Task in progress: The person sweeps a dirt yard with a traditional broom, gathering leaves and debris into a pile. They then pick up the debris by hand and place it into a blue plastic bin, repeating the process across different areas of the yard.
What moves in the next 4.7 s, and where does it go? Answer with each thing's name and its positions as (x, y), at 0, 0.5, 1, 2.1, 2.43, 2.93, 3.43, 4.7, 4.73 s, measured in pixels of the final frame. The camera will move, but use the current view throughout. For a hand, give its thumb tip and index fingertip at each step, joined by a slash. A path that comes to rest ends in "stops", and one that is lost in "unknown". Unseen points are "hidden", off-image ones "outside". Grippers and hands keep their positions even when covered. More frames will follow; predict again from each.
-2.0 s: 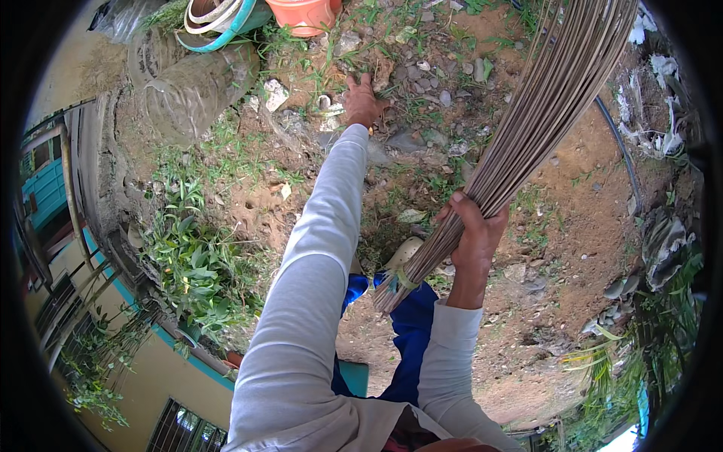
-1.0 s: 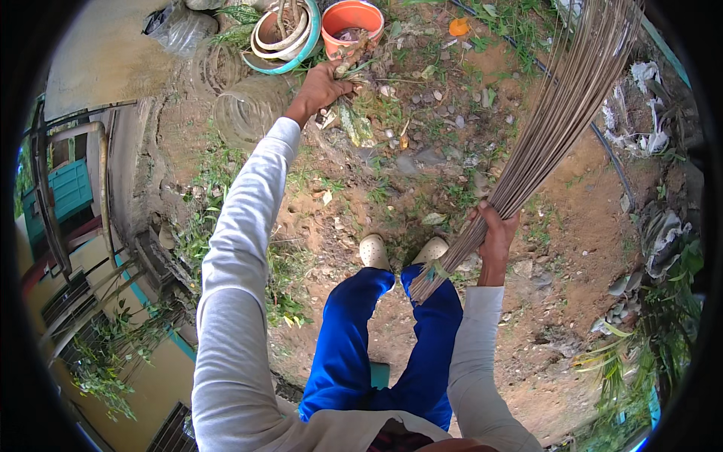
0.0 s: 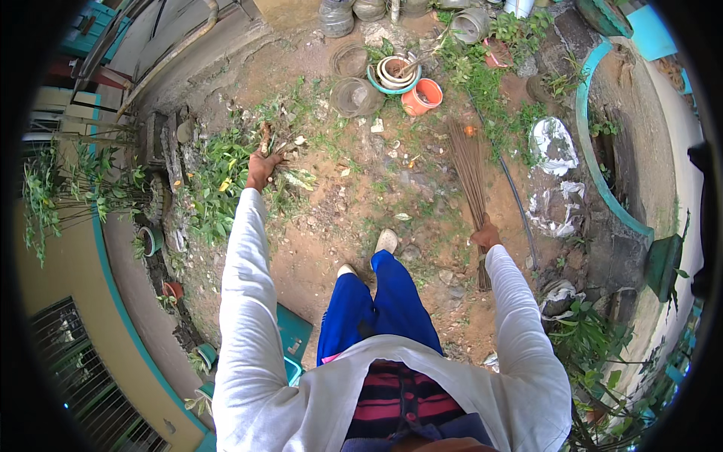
stick broom: (474, 198) (465, 218) (367, 254) (376, 276) (458, 263) (423, 224) (454, 204) (328, 300) (334, 294)
handful of dry leaves and debris: (273, 149) (217, 254) (212, 347) hidden hidden hidden hidden hidden hidden
small orange scrap: (470, 131) (470, 131) (470, 131) (470, 131) (470, 131) (470, 131) (417, 138) (272, 170) (272, 170)
left hand: (281, 158)/(277, 150) (236, 244)/(231, 237) (225, 341)/(218, 338) (242, 294)/(238, 286) (267, 276)/(264, 273) (264, 294)/(262, 288) (276, 290)/(274, 283) (249, 298)/(249, 291) (251, 296)/(251, 289)
right hand: (476, 237)/(487, 214) (475, 257)/(482, 237) (407, 280)/(403, 259) (405, 317)/(404, 306) (475, 322)/(488, 285) (449, 268)/(450, 238) (468, 249)/(470, 224) (344, 348)/(347, 332) (348, 346)/(352, 331)

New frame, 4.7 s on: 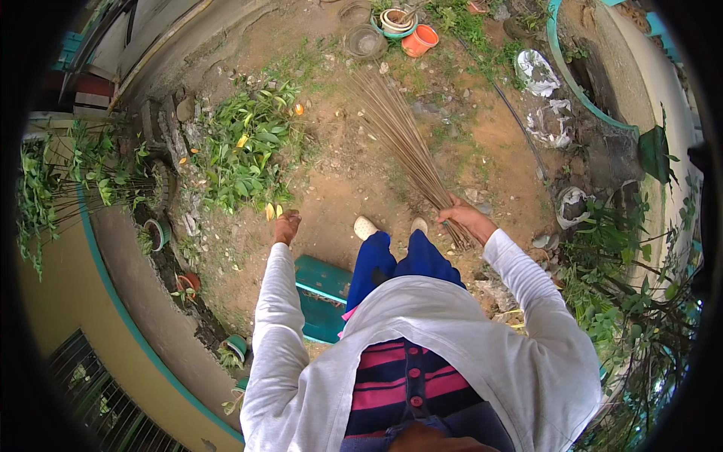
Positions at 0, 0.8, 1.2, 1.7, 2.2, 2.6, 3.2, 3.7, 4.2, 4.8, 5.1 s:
stick broom: (412, 160) (343, 162) (331, 164) (311, 135) (305, 44) (198, 107) (143, 175) (145, 158) (150, 164) (135, 196) (128, 218)
left hand: (299, 219)/(297, 213) (291, 227)/(288, 222) (282, 234)/(279, 230) (279, 209)/(275, 207) (279, 195)/(273, 192) (243, 228)/(239, 226) (204, 251)/(204, 251) (180, 236)/(180, 235) (148, 226)/(149, 223) (144, 246)/(145, 243) (145, 242)/(146, 238)
right hand: (436, 211)/(432, 201) (375, 192)/(376, 194) (338, 188)/(341, 188) (374, 137)/(368, 134) (386, 34)/(360, 26) (235, 80)/(237, 86) (148, 164)/(150, 167) (146, 162)/(148, 161) (154, 169)/(154, 173) (139, 208)/(140, 208) (133, 229)/(134, 232)

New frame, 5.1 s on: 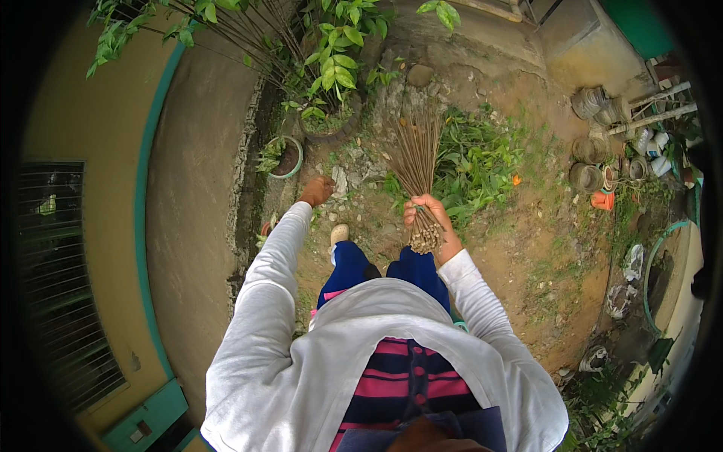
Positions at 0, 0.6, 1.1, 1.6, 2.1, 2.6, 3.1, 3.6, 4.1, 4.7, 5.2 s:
stick broom: (418, 177) (389, 204) (444, 196) (439, 171) (426, 121) (512, 166) (555, 208) (565, 197) (506, 244) (435, 257) (422, 262)
bunch of green leafy branches: (465, 164) (465, 164) (465, 164) (465, 164) (465, 164) (465, 164) (465, 164) (465, 164) (465, 164) (465, 164) (460, 180)
left hand: (332, 189)/(332, 183) (354, 171)/(356, 169) (408, 172)/(426, 165) (478, 235)/(467, 214) (298, 162)/(352, 55) (332, 155)/(359, 78) (415, 192)/(441, 147) (434, 249)/(440, 227) (423, 208)/(421, 185) (438, 167)/(422, 150) (459, 190)/(448, 174)
right hand: (416, 199)/(415, 203) (389, 239)/(386, 241) (460, 210)/(443, 211) (475, 181)/(446, 155) (429, 76)/(417, 84) (459, 110)/(455, 117) (489, 187)/(490, 190) (496, 200)/(509, 204) (474, 274)/(499, 271) (404, 298)/(420, 290) (399, 290)/(415, 282)

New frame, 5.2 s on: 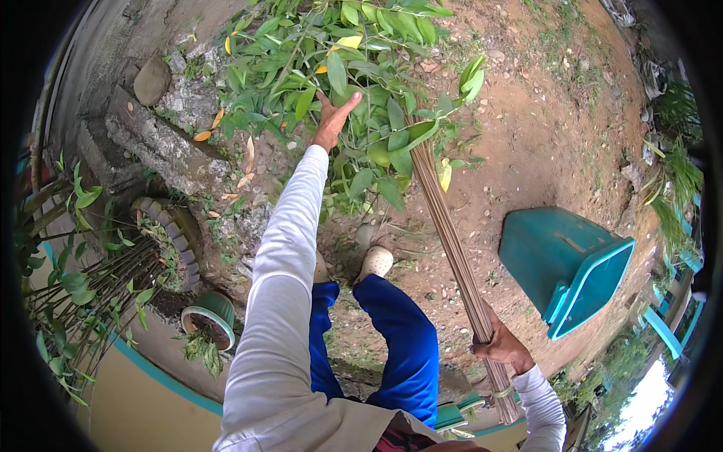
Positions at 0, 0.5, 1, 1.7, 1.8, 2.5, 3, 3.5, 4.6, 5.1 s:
stick broom: (455, 260) (456, 336) outside outside outside (531, 403) (545, 400) (553, 388) (542, 404) (545, 405)
bunch of green leafy branches: (339, 85) (345, 52) hidden hidden hidden (609, 306) (608, 293) (554, 242) (606, 281) (588, 256)
left hand: (361, 95)/(321, 95) (361, 86)/(333, 75) (533, 95)/(478, 42) (662, 349)/(674, 325) (650, 350)/(661, 328) (571, 273)/(581, 260) (561, 259)/(559, 253) (545, 245)/(542, 240) (600, 304)/(610, 294) (586, 270)/(584, 264)
right hand: (474, 353)/(479, 301) (477, 430)/(479, 378) outside outside outside outside outside outside outside/(527, 448) outside

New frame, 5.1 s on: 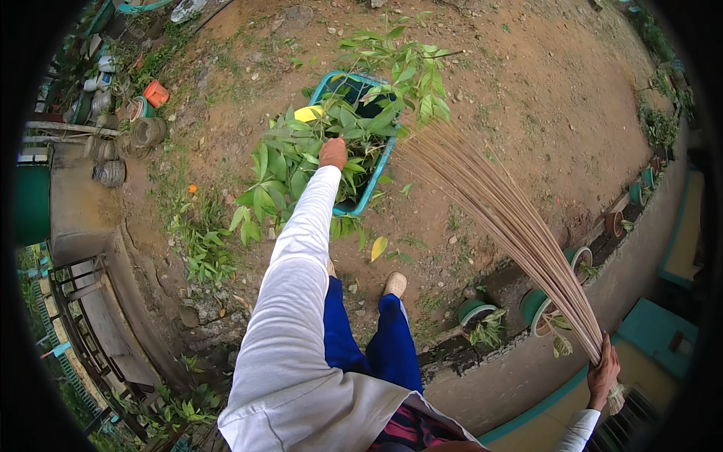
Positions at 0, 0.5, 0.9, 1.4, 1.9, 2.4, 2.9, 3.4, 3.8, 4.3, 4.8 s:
stick broom: (520, 232) (456, 200) (428, 195) (434, 191) (434, 172) (487, 180) (583, 212) (444, 333) (258, 356) (237, 333) (155, 352)
bunch of green leafy branches: (333, 141) (326, 165) (330, 164) (328, 156) (349, 166) (340, 156) stops
left hand: (343, 146)/(344, 144) (353, 169)/(348, 171) (358, 176)/(355, 175) (330, 192)/(330, 164) (344, 176)/(342, 172) (283, 192)/(280, 169) (242, 281)/(237, 266) (233, 308)/(229, 295) (233, 320)/(229, 308) (168, 366)/(161, 339) (161, 418)/(134, 399)
right hand: (594, 363)/(606, 335) (540, 341)/(550, 309) (517, 292)/(508, 256) (530, 258)/(516, 224) (508, 209)/(490, 180) (587, 234)/(569, 200) (643, 333)/(658, 300) (438, 346)/(439, 348) (271, 365)/(271, 365) (228, 332)/(231, 333) (149, 372)/(147, 368)

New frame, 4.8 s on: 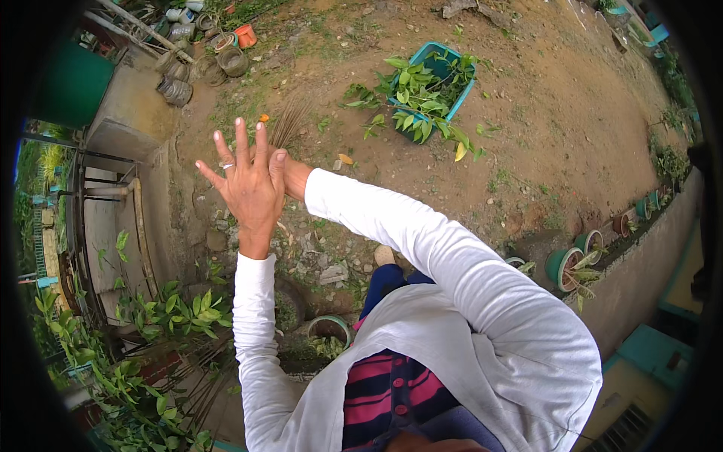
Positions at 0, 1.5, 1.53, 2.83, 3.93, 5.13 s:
stick broom: (287, 124) (545, 91) (545, 87) outside outside (461, 6)
left hand: (281, 151)/(258, 118) (398, 125)/(393, 124) (396, 125)/(392, 124) (404, 134)/(395, 136) (403, 117)/(393, 119) (424, 80)/(416, 81)
right hand: (253, 151)/(244, 155) (556, 101)/(554, 103) (558, 100)/(556, 103) outside outside (470, 3)/(471, 7)

